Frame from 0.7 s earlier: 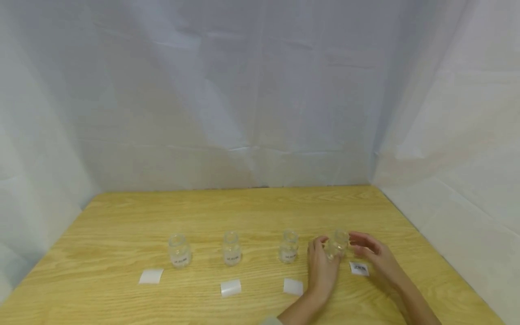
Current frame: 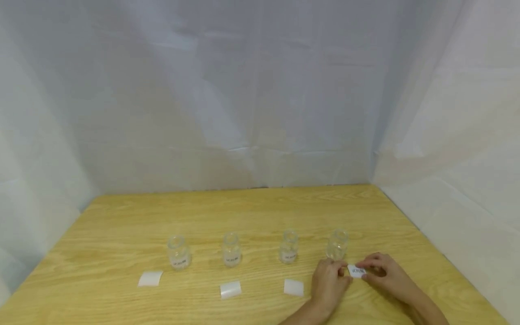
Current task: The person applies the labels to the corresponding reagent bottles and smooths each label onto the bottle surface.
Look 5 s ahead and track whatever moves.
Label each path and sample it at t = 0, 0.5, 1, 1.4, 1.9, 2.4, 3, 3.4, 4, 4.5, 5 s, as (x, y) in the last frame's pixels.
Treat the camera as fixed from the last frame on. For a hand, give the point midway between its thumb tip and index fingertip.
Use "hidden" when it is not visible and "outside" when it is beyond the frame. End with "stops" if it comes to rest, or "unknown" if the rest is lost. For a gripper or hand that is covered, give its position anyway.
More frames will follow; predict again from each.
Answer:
white label with black writing: (357, 271) (354, 272) (355, 274) (355, 274) (356, 273) (356, 269) (348, 263) (347, 265) (342, 265) (345, 264) (347, 260)
left hand: (340, 269) (339, 269) (338, 270) (338, 269) (339, 269) (341, 264) (332, 257) (333, 260) (334, 262) (331, 259) (324, 255)
right hand: (350, 267) (348, 267) (348, 268) (347, 270) (348, 268) (348, 261) (340, 254) (340, 254) (334, 263) (339, 259) (344, 253)

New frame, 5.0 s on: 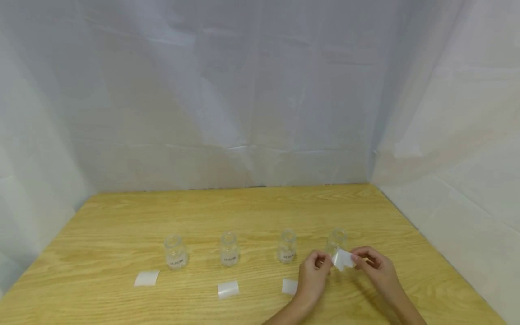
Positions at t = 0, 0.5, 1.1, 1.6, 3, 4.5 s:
white label with black writing: (345, 259) (355, 248) (357, 248) (357, 248) (345, 260) (343, 259)
white label backing paper: (337, 259) (333, 254) (348, 285) (344, 287) stops
left hand: (323, 254) (316, 253) (328, 277) (323, 275) (337, 260) (327, 252)
right hand: (343, 253) (353, 245) (356, 244) (354, 245) (340, 256) (340, 255)

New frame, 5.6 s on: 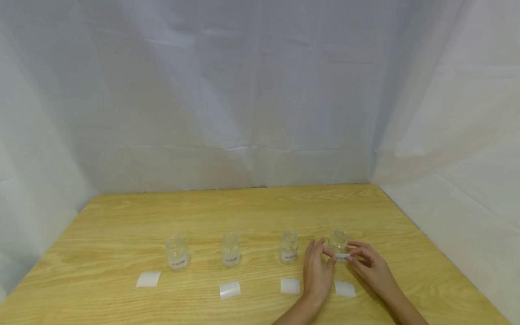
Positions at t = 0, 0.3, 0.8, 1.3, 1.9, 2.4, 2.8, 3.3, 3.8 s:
left hand: (326, 254) (326, 252) (325, 247) (325, 249) (323, 247) (326, 241) stops
right hand: (338, 253) (338, 252) (337, 251) (338, 251) (339, 250) (333, 243) (336, 244) stops

